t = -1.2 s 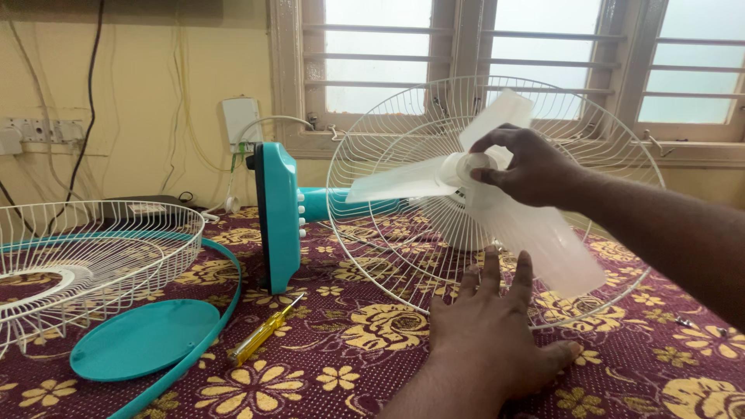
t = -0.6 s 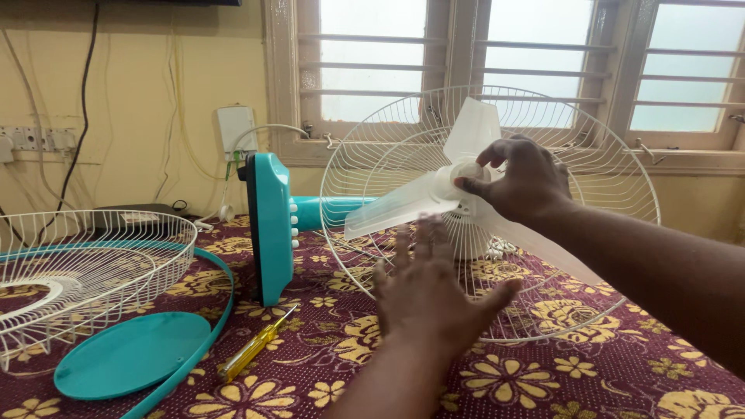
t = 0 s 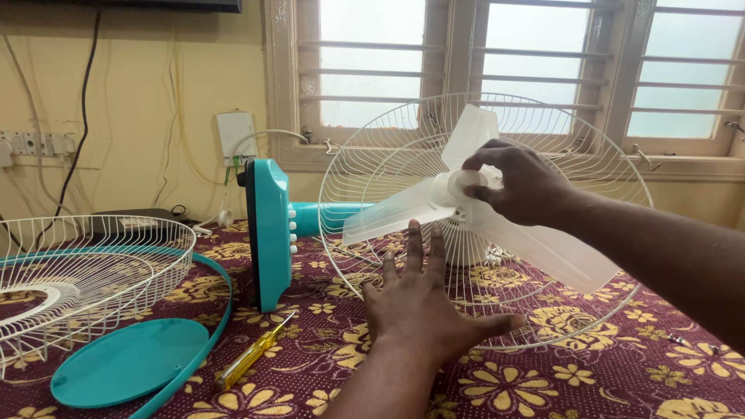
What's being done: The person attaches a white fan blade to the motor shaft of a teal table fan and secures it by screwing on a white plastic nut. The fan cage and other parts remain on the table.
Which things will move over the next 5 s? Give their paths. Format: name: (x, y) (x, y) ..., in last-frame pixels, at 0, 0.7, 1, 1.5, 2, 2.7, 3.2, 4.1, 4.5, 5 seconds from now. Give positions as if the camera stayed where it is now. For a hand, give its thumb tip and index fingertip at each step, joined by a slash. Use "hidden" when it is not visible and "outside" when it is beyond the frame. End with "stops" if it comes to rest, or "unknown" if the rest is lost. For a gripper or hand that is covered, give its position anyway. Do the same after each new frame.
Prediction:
left hand: (518, 326)/(432, 229) (508, 322)/(431, 230) (503, 322)/(430, 234) (496, 321)/(429, 233) (491, 321)/(428, 238) (489, 321)/(425, 233) (488, 321)/(427, 234) (489, 321)/(431, 235) (484, 316)/(431, 232) (443, 286)/(416, 209)
right hand: (466, 195)/(469, 175) (455, 190)/(472, 177) (464, 195)/(460, 178) (455, 194)/(474, 178) (464, 198)/(462, 183) (459, 199)/(477, 185) (462, 198)/(471, 182) (458, 190)/(479, 190) (463, 193)/(473, 179) (457, 285)/(474, 239)

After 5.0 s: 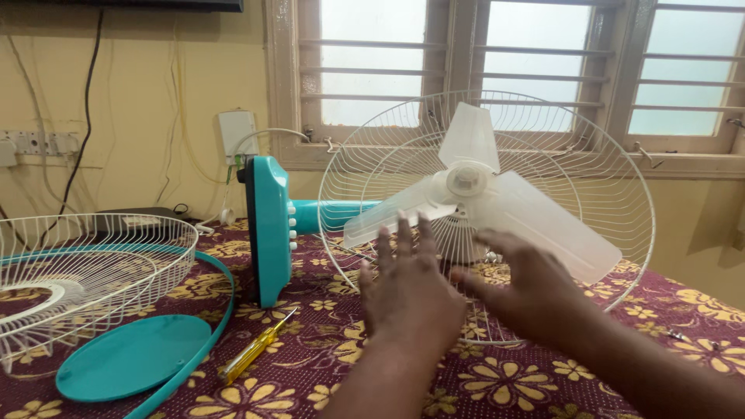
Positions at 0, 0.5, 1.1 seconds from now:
left hand: (440, 281)/(412, 205) (288, 290)/(227, 257) (291, 262)/(275, 265)
right hand: (453, 280)/(470, 234) (501, 368)/(480, 343) (479, 326)/(459, 308)

